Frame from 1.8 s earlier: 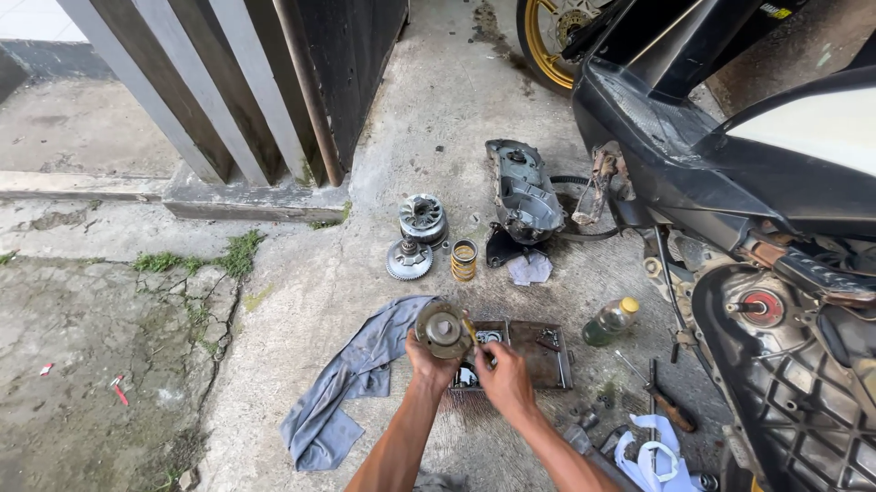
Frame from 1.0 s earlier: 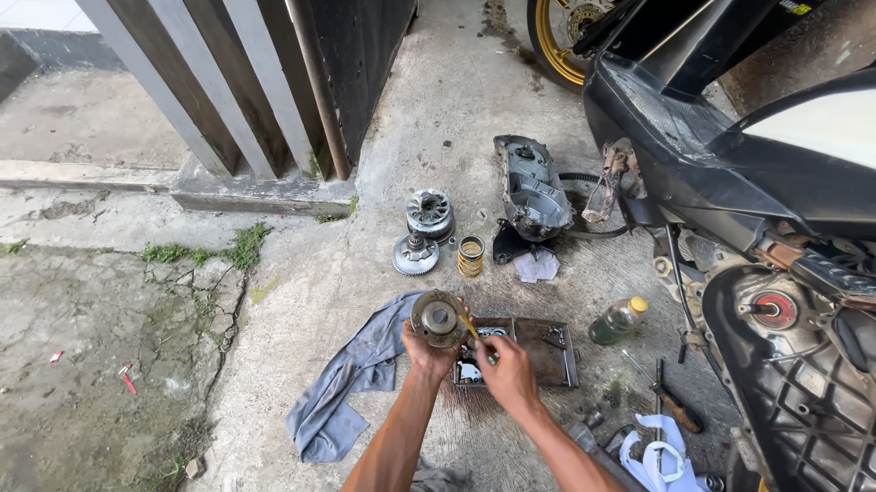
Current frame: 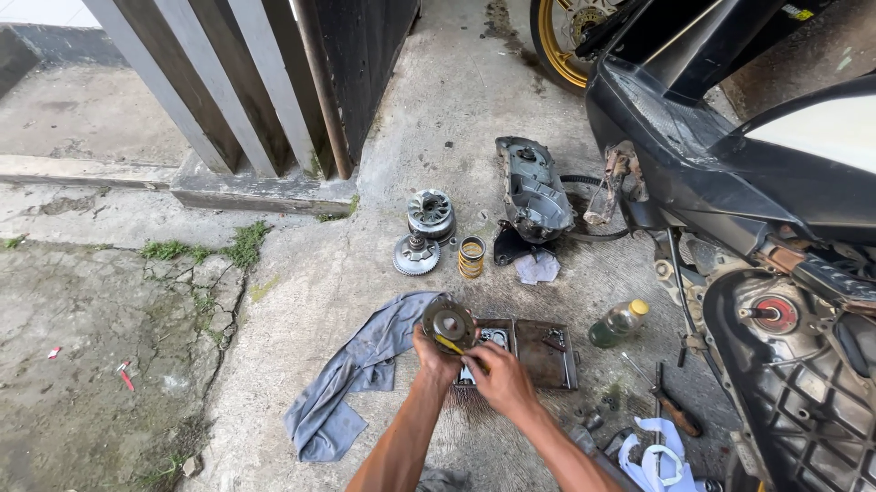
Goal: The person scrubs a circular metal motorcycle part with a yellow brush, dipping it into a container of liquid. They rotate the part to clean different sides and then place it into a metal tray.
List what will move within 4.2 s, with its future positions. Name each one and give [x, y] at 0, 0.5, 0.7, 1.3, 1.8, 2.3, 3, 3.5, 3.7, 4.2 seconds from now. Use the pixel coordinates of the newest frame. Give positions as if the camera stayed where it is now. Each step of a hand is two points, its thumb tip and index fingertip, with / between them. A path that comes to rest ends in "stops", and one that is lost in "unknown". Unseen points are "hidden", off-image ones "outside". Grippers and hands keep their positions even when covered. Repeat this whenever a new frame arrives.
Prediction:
circular metal motorcycle part: [449, 325] [454, 331] [446, 320] [461, 328] [470, 343] [468, 330] [473, 337] [469, 335] [469, 337] [465, 330]
yellow brush: [463, 354] [471, 353] [485, 348] [472, 340] [483, 328] [481, 347] [482, 337] [498, 324] [470, 343] [490, 325]
left hand: [425, 320]/[453, 304] [432, 327]/[461, 313] [422, 320]/[446, 301] [437, 317]/[463, 314] [452, 324]/[475, 323] [446, 314]/[470, 315] [448, 319]/[479, 320] [447, 316]/[467, 321] [445, 322]/[468, 322] [443, 312]/[465, 318]
right hand: [470, 364]/[469, 358] [484, 361]/[475, 352] [499, 358]/[492, 349] [481, 351]/[475, 345] [489, 341]/[486, 334] [489, 352]/[483, 353] [488, 346]/[485, 343] [504, 337]/[501, 331] [479, 353]/[475, 348] [495, 339]/[493, 335]

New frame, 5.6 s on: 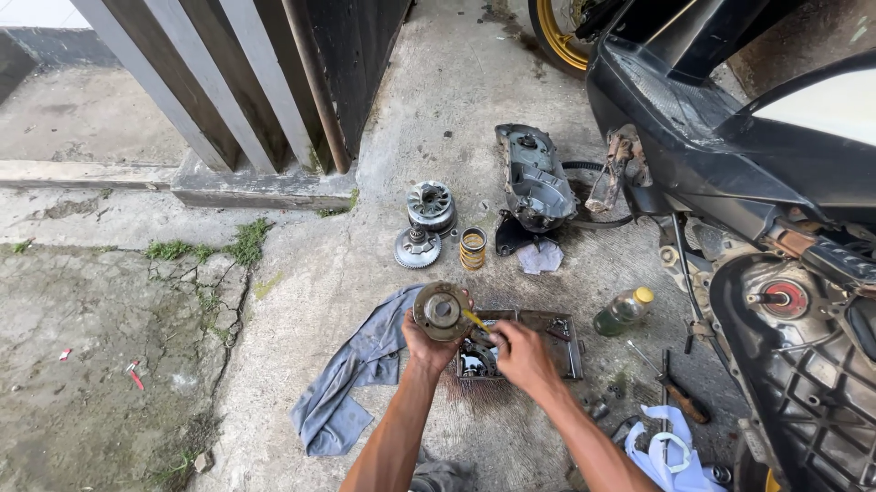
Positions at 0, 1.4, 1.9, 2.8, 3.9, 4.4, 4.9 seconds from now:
circular metal motorcycle part: [442, 312] [455, 321] [462, 324] [451, 316] [440, 314] [446, 317] [456, 317]
yellow brush: [486, 328] [468, 332] [478, 315] [473, 332] [486, 332] [476, 340] [504, 336]
left hand: [414, 299]/[445, 289] [427, 320]/[457, 300] [434, 315]/[457, 310] [423, 303]/[451, 294] [419, 315]/[440, 290] [422, 313]/[445, 292] [429, 308]/[456, 298]
right hand: [499, 339]/[490, 333] [474, 346]/[471, 335] [481, 331]/[474, 327] [481, 342]/[475, 339] [492, 341]/[489, 333] [479, 347]/[480, 342] [502, 339]/[504, 338]

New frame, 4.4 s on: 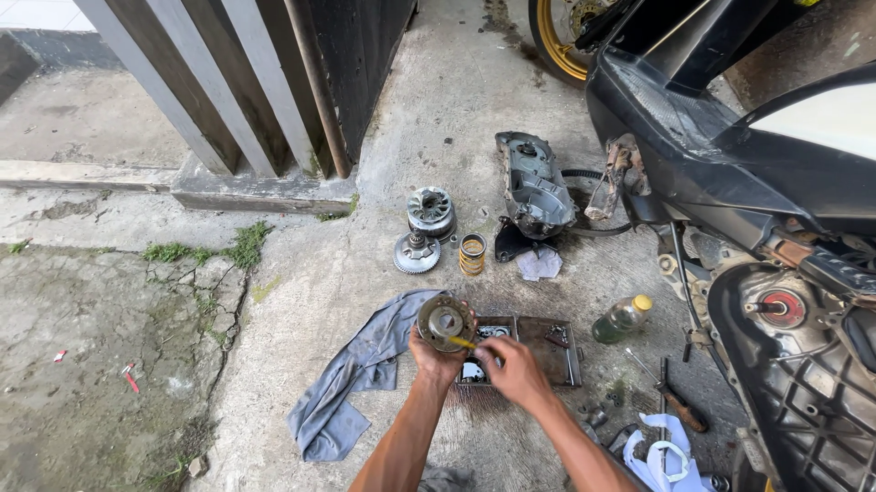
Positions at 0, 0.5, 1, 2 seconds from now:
yellow brush: [475, 346] [503, 342] [501, 344] [480, 355]
right hand: [478, 353]/[478, 347] [501, 345]/[503, 344] [495, 346]/[500, 345] [473, 361]/[487, 356]

